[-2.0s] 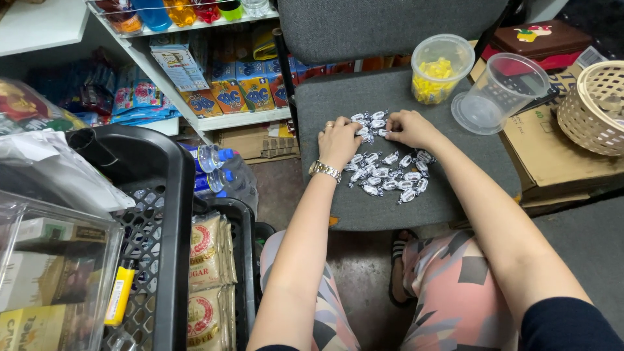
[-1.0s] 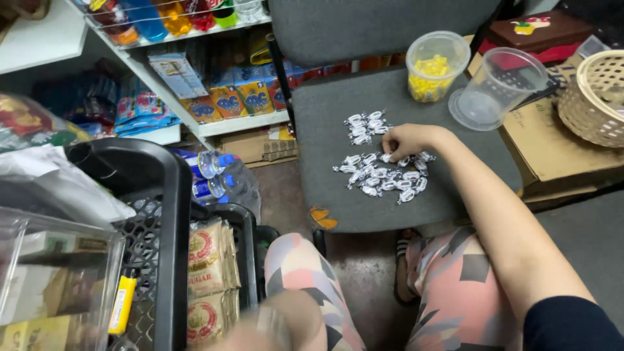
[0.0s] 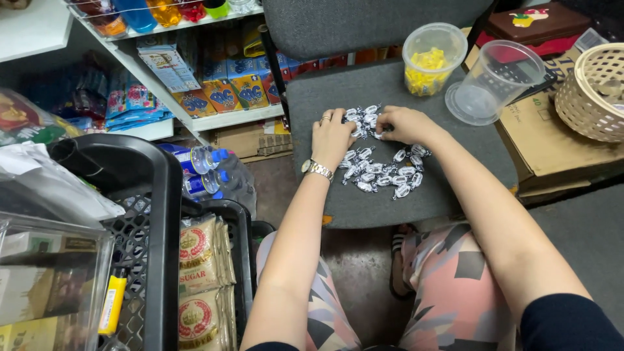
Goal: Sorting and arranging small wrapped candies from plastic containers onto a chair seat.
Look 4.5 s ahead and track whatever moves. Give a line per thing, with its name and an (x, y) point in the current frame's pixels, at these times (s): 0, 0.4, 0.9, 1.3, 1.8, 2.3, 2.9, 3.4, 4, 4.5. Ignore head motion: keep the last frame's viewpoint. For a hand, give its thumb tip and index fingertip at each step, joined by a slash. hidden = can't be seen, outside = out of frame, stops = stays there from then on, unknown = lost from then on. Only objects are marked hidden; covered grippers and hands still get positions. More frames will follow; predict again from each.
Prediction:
black-and-white wrapped candy: (400, 155) (400, 155) (400, 155) (398, 155) (379, 120) (373, 110) (371, 108) (371, 109) (380, 113) (378, 113)
left hand: (353, 140)/(353, 132) (363, 139)/(355, 107) (365, 133)/(352, 113) (353, 125)/(354, 110) (377, 125)/(378, 114) (368, 113)/(371, 102) (367, 116)/(369, 104) (358, 110)/(359, 102) (360, 131)/(364, 126) (359, 133)/(362, 129)
right hand: (381, 140)/(381, 133) (374, 136)/(369, 109) (366, 145)/(372, 105) (406, 160)/(394, 149) (386, 123)/(386, 120) (375, 115)/(372, 108) (374, 105)/(365, 98) (379, 106)/(374, 100) (383, 107)/(383, 106) (383, 107)/(370, 103)

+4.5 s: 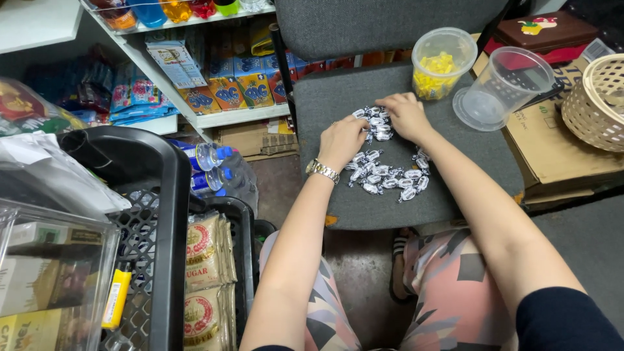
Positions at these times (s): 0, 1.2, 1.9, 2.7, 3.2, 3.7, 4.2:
black-and-white wrapped candy: (423, 154) (398, 116) (396, 121) (399, 119) hidden hidden hidden
black-and-white wrapped candy: (372, 155) (372, 155) (372, 155) (372, 155) (382, 112) (364, 99) (342, 106)
left hand: (365, 134)/(369, 130) (355, 143)/(356, 136) (344, 122)/(349, 113) (338, 120)/(341, 106) (361, 142)/(358, 128) (362, 105)/(352, 93) (345, 108)/(346, 98)
right hand: (389, 109)/(376, 104) (402, 113)/(402, 108) (398, 119)/(401, 115) (376, 162)/(374, 153) (387, 113)/(380, 105) (371, 100)/(376, 95) (368, 169)/(362, 160)

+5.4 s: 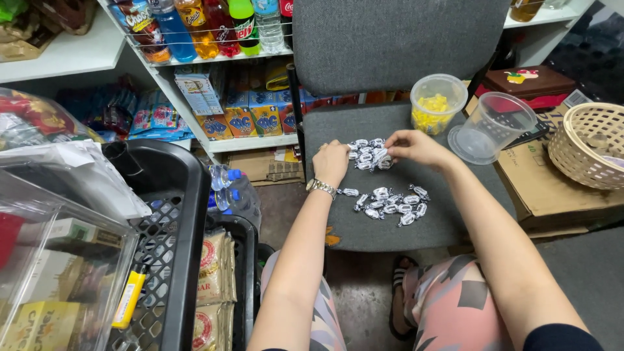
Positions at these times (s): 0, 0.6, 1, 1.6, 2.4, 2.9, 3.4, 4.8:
black-and-white wrapped candy: (350, 192) (352, 191) (351, 167) (348, 159) hidden hidden hidden hidden
black-and-white wrapped candy: (384, 153) (404, 155) (403, 156) (401, 157) hidden hidden hidden hidden
black-and-white wrapped candy: (380, 191) (380, 191) (380, 191) (380, 191) (380, 191) (380, 191) (380, 188) (402, 165)
left hand: (346, 155)/(351, 153) (350, 200)/(353, 188) (350, 175)/(351, 165) (346, 167)/(346, 158) (375, 140)/(371, 136) (363, 137)/(365, 132) (346, 158)/(346, 156) (397, 167)/(398, 161)
right hand: (387, 153)/(384, 147) (410, 154)/(411, 149) (409, 155)/(410, 151) (404, 155)/(404, 152) (380, 138)/(375, 118) (380, 142)/(377, 138) (384, 200)/(378, 188) (402, 168)/(400, 166)

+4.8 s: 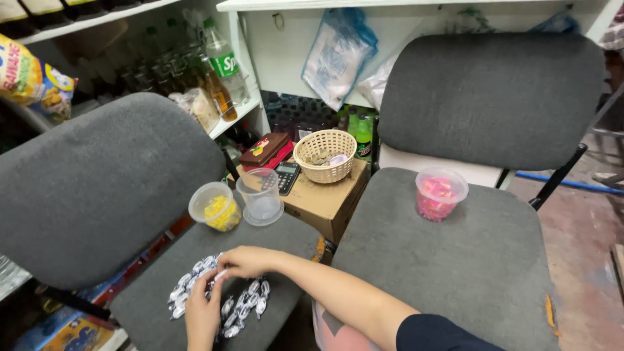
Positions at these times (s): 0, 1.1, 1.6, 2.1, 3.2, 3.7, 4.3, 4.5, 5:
black-and-white wrapped candy: (220, 275) (209, 277) (213, 275) (224, 272) (203, 292) (227, 251) (228, 260) (240, 258) (238, 263)
left hand: (219, 279)/(219, 272) (202, 286)/(203, 281) (207, 285)/(206, 281) (218, 281)/(215, 277) (199, 301)/(184, 294) (184, 290)/(181, 281) (199, 293)/(199, 285) (195, 295)/(197, 288) (206, 295)/(206, 291)
right hand: (221, 277)/(221, 276) (216, 273)/(209, 271) (222, 274)/(215, 272) (231, 270)/(226, 269) (210, 290)/(202, 287) (231, 244)/(229, 246) (235, 256)/(231, 256) (235, 249)/(235, 252) (241, 267)/(244, 258)

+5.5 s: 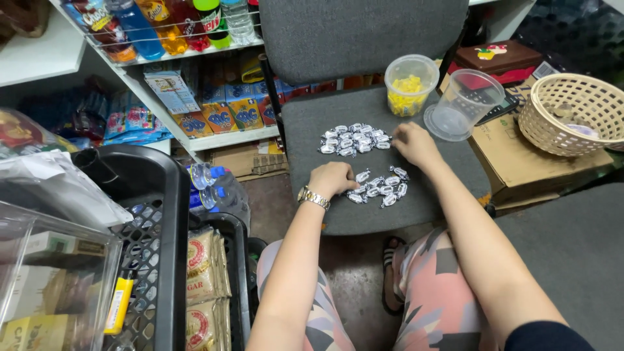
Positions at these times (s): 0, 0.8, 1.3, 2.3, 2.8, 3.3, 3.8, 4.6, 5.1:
black-and-white wrapped candy: (338, 173) (330, 157) hidden hidden hidden hidden hidden hidden hidden
black-and-white wrapped candy: (400, 173) (380, 152) (382, 146) hidden hidden hidden hidden hidden hidden
black-and-white wrapped candy: (355, 197) (355, 197) (355, 197) (342, 173) (339, 164) (332, 162) hidden hidden hidden
black-and-white wrapped candy: (362, 176) (362, 176) (362, 176) (362, 176) (355, 164) (348, 160) (352, 162) hidden hidden
left hand: (356, 186)/(352, 181) (325, 165)/(326, 156) (337, 156)/(338, 151) (340, 177)/(335, 168) (336, 167)/(333, 157) (330, 166)/(327, 156) (335, 173)/(332, 168) (334, 172)/(332, 166) (375, 194)/(370, 181)
right hand: (394, 142)/(395, 135) (382, 159)/(376, 147) (380, 156)/(376, 143) (369, 159)/(371, 154) (354, 171)/(356, 164) (355, 162)/(357, 155) (365, 172)/(362, 167) (367, 172)/(362, 167) (381, 177)/(384, 171)

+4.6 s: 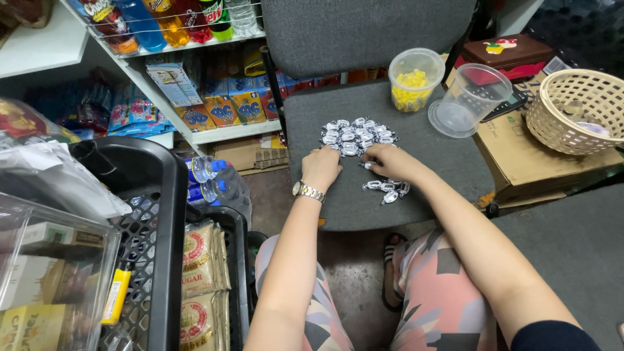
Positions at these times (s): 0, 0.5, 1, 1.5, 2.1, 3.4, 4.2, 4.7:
black-and-white wrapped candy: (373, 185) (377, 185) (353, 172) (352, 169) (348, 171) (351, 171) hidden hidden
black-and-white wrapped candy: (391, 197) (391, 197) (391, 197) (391, 197) (391, 190) (389, 188) (372, 181) (367, 172)
black-and-white wrapped candy: hidden hidden (423, 193) (423, 193) (423, 193) (404, 180) (398, 170) (394, 162)
left hand: (337, 168)/(335, 162) (378, 190)/(374, 177) (353, 176)/(346, 170) (354, 174)/(345, 167) (390, 197)/(389, 183) (392, 197)/(388, 183) (378, 198)/(371, 176) (380, 181)/(364, 167)
right hand: (370, 168)/(366, 163) (385, 173)/(388, 167) (391, 192)/(383, 182) (385, 167)/(382, 163) (397, 175)/(384, 173) (394, 189)/(382, 173) (388, 172)/(383, 169) (385, 167)/(389, 161)

